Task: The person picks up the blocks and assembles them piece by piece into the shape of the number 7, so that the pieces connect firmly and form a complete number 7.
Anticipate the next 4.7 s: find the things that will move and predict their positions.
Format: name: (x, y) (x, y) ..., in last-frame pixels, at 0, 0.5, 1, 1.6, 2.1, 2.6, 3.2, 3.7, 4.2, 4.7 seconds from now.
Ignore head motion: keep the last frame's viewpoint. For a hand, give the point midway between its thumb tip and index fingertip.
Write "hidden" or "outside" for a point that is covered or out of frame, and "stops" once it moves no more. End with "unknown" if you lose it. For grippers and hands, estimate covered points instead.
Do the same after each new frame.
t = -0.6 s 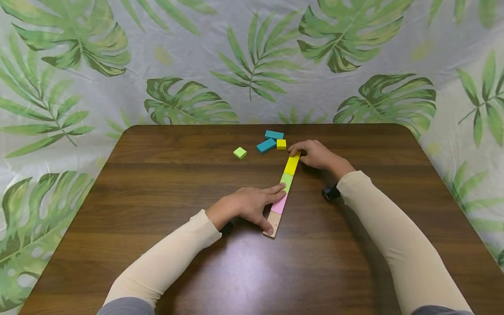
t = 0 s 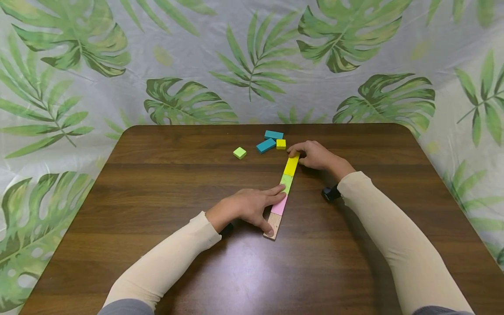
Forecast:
small yellow square block: (281, 144) (281, 144) (281, 144) (281, 144) (281, 144) (281, 144) (281, 144) (280, 144) (291, 143) (298, 145)
right hand: (297, 159) (297, 159) (296, 157) (296, 157) (298, 153) (297, 151) (289, 139) (286, 142) (296, 143) (304, 143)

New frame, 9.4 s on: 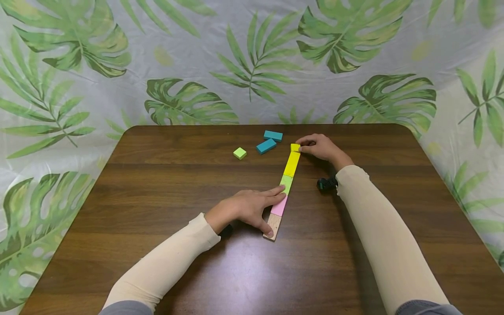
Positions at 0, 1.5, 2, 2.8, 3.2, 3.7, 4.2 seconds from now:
right hand: (301, 146) (302, 145) (301, 146) (301, 146) (301, 145) (301, 139) (287, 134)

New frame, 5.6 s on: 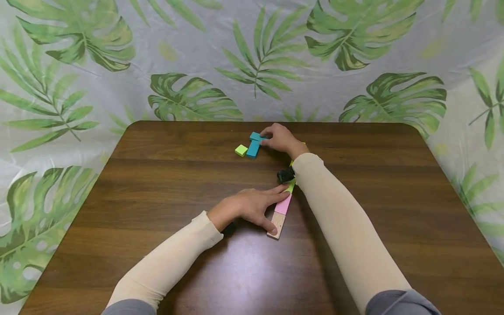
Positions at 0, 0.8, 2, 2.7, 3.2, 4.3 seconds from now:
teal rectangular block: (259, 138) (263, 140) (281, 140) (285, 143) stops
right hand: (264, 139) (268, 141) (289, 139) (293, 143) (293, 144) (302, 142)

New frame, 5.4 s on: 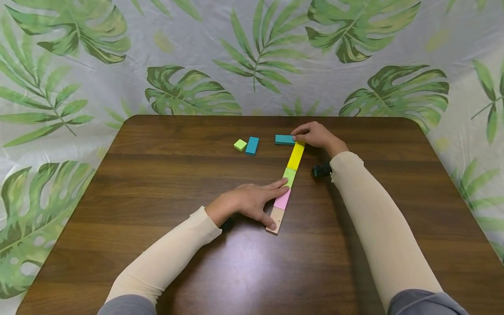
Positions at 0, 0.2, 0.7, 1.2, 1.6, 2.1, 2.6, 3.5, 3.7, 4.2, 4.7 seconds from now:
left hand: (286, 206) (287, 206) (287, 206) (287, 205) (288, 189) (259, 163) (245, 154) (257, 139) (259, 141) (256, 148) (247, 146)

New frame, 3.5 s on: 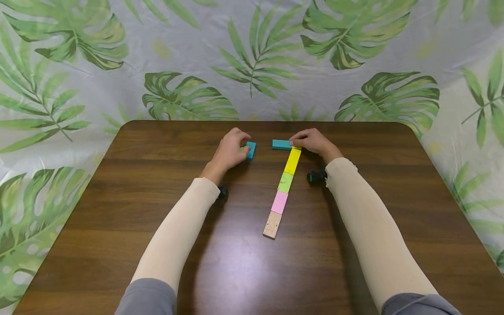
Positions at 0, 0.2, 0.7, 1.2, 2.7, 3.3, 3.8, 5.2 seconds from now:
teal rectangular block: (250, 151) (251, 147) (250, 148) (244, 151) (225, 155) (227, 155) (231, 153) (255, 144)
left hand: (254, 144) (256, 146) (253, 152) (244, 150) (226, 155) (225, 156) (229, 153) (253, 143)

